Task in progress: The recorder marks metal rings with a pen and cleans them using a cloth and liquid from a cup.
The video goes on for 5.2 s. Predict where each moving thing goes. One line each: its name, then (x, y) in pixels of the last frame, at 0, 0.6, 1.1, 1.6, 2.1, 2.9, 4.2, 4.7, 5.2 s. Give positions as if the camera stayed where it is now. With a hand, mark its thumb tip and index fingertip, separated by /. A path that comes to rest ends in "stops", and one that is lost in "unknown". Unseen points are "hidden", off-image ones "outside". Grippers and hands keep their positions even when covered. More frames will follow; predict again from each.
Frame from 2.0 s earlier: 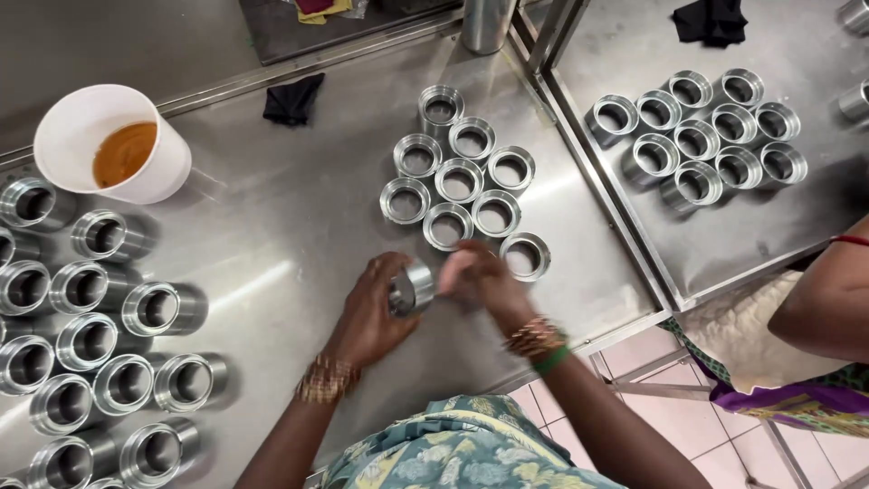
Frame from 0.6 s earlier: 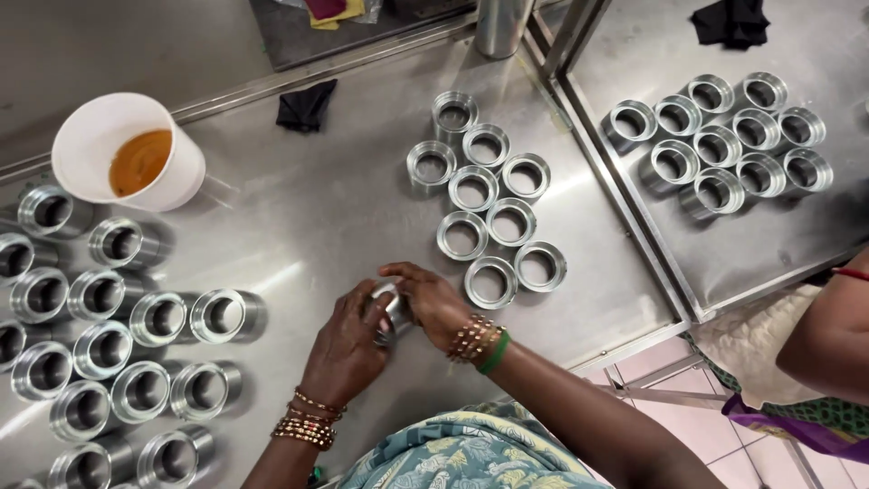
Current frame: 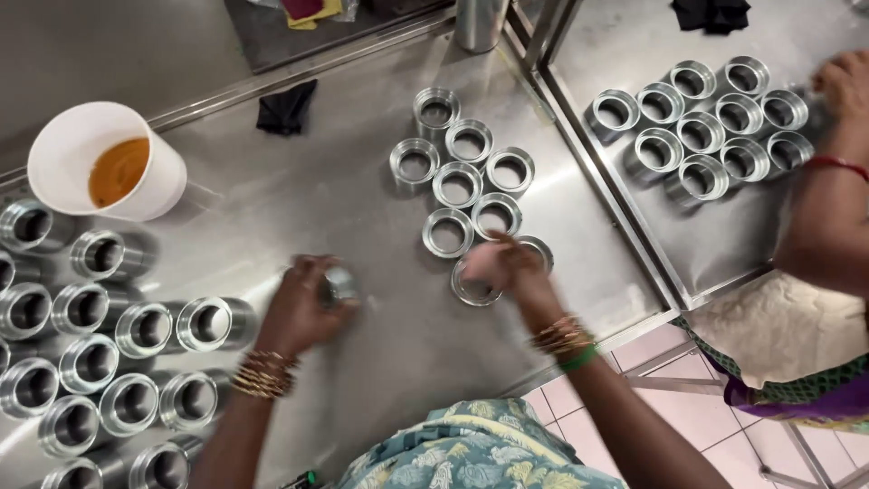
pink cloth: (482, 264) (498, 247) (457, 275) (412, 307) (428, 309) (532, 252) (596, 205) (487, 91) (357, 142)
metal ring: (337, 285) (159, 274) stops
metal ring: (448, 232) (415, 267) (339, 346) (343, 348) (230, 389) stops
metal ring: (474, 281) (474, 281) (474, 281) (474, 281) (397, 347) (153, 262) stops
metal ring: (458, 185) (458, 185) (458, 185) (458, 185) (458, 185) (458, 185) (458, 185) (449, 188) (286, 238)
metal ring: (496, 216) (496, 216) (496, 216) (496, 216) (496, 216) (496, 216) (496, 216) (496, 216) (425, 264)
metal ring: (532, 255) (532, 255) (532, 255) (532, 255) (532, 255) (532, 255) (532, 255) (532, 255) (448, 317)
metal ring: (468, 141) (468, 141) (468, 141) (468, 141) (468, 141) (468, 141) (468, 141) (468, 141) (363, 179)
metal ring: (436, 109) (436, 109) (436, 109) (436, 109) (436, 109) (436, 109) (436, 109) (436, 109) (315, 147)
metal ring: (511, 170) (511, 170) (511, 170) (511, 170) (511, 170) (511, 170) (511, 170) (511, 170) (393, 225)
left hand: (361, 305)/(342, 267) (435, 297)/(407, 236) (348, 378)/(326, 330) (368, 362)/(339, 316) (411, 367)/(391, 315) (381, 237)/(356, 183) (436, 221)/(414, 164) (446, 230)/(428, 145) (318, 262)/(266, 219)
right hand: (518, 249)/(488, 241) (510, 240)/(505, 219) (348, 321)/(344, 327) (427, 326)/(411, 291) (442, 299)/(425, 285) (547, 233)/(533, 221) (606, 191)/(600, 178) (500, 82)/(490, 62) (360, 144)/(347, 121)

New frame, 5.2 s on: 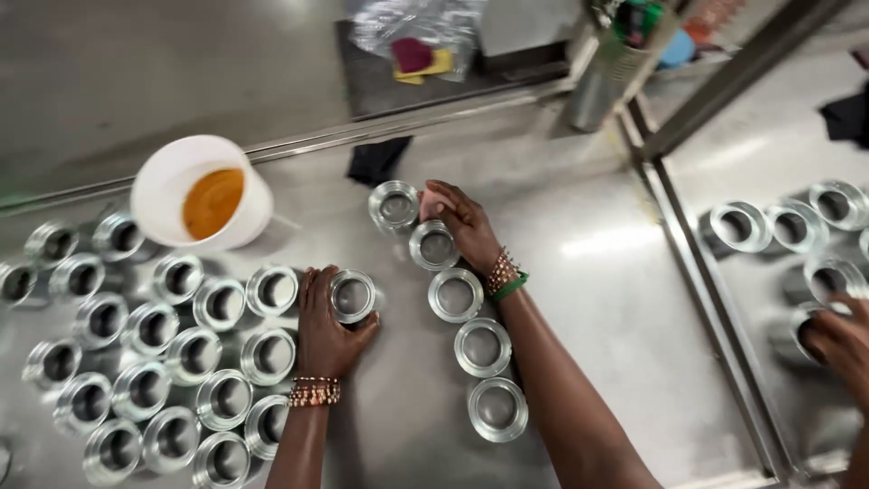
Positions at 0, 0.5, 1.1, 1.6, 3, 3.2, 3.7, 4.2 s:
pink cloth: (433, 204) (414, 235) (298, 450) (450, 389) hidden (374, 432) (539, 360) hidden
metal ring: (352, 296) (283, 344) (285, 474) (311, 404) (136, 427) stops
metal ring: hidden hidden hidden (482, 339) (357, 423) (377, 435) (149, 481) (149, 481)
metal ring: (482, 346) (420, 386) (420, 386) (420, 386) (420, 386) (420, 386) (432, 366) (395, 427)
metal ring: (497, 407) (444, 441) stops
metal ring: (434, 244) (389, 276) stops
metal ring: (394, 205) (360, 229) stops
metal ring: (455, 293) (427, 313) stops
left hand: (373, 316)/(334, 267) (321, 351)/(283, 307) (296, 438)/(299, 400) (347, 402)/(335, 350) (361, 423)/(353, 391) (385, 437)/(370, 394) (424, 389)/(431, 326) (407, 430)/(398, 393)
right hand: (436, 207)/(428, 182) (417, 237)/(410, 218) (312, 400)/(296, 397) (471, 377)/(453, 350) (373, 384)/(356, 376) (399, 390)/(382, 379) (557, 354)/(551, 333) (417, 385)/(401, 370)

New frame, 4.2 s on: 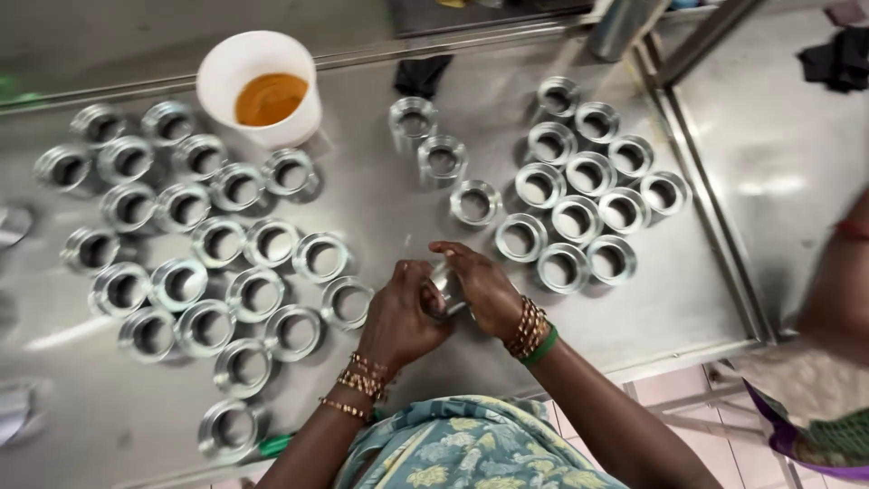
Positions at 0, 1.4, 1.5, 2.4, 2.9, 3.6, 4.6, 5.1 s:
pink cloth: hidden (589, 268) (580, 268) (538, 267) (528, 246) hidden (452, 237) (414, 289)
metal ring: (443, 289) (253, 282) stops
metal ring: (486, 303) (486, 303) (494, 298) (351, 294) (300, 286) stops
metal ring: (441, 156) (441, 156) (441, 156) (441, 156) (414, 208) (427, 271) (286, 218) (286, 218)
metal ring: (413, 118) (413, 118) (413, 118) (413, 118) (413, 118) (413, 118) (409, 238) (415, 277)
left hand: (445, 307)/(438, 272) (468, 331)/(458, 259) (493, 330)/(486, 268) (382, 311)/(368, 256) (401, 218)/(421, 186) (424, 288)/(408, 246) (409, 262)/(408, 212) (417, 285)/(397, 245)
right hand: (456, 264)/(440, 254) (604, 252)/(594, 240) (590, 257)/(580, 245) (548, 271)/(532, 249) (539, 236)/(524, 222) (436, 244)/(417, 237) (471, 224)/(460, 207) (432, 238)/(408, 234)

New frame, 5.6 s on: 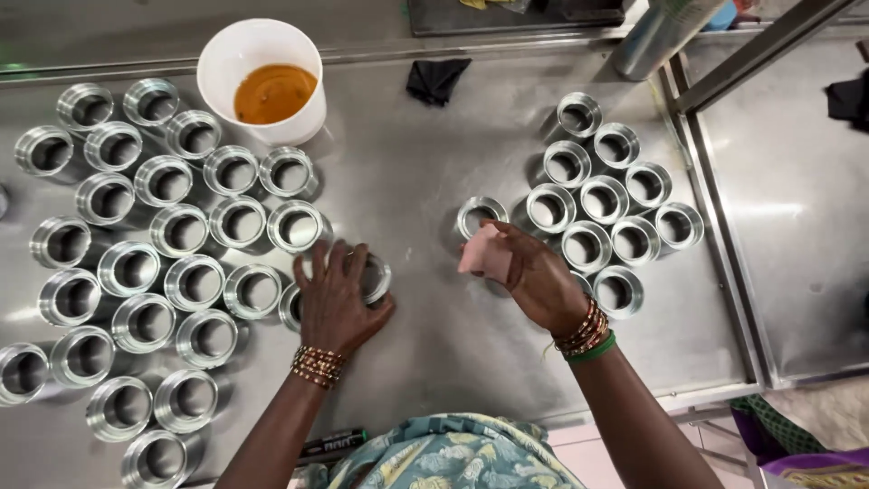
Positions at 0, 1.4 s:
pink cloth: (485, 253) (333, 26)
metal ring: (369, 277) (273, 267)
left hand: (393, 303)/(365, 251) (328, 290)/(280, 224)
right hand: (510, 234)/(484, 226) (354, 19)/(338, 14)

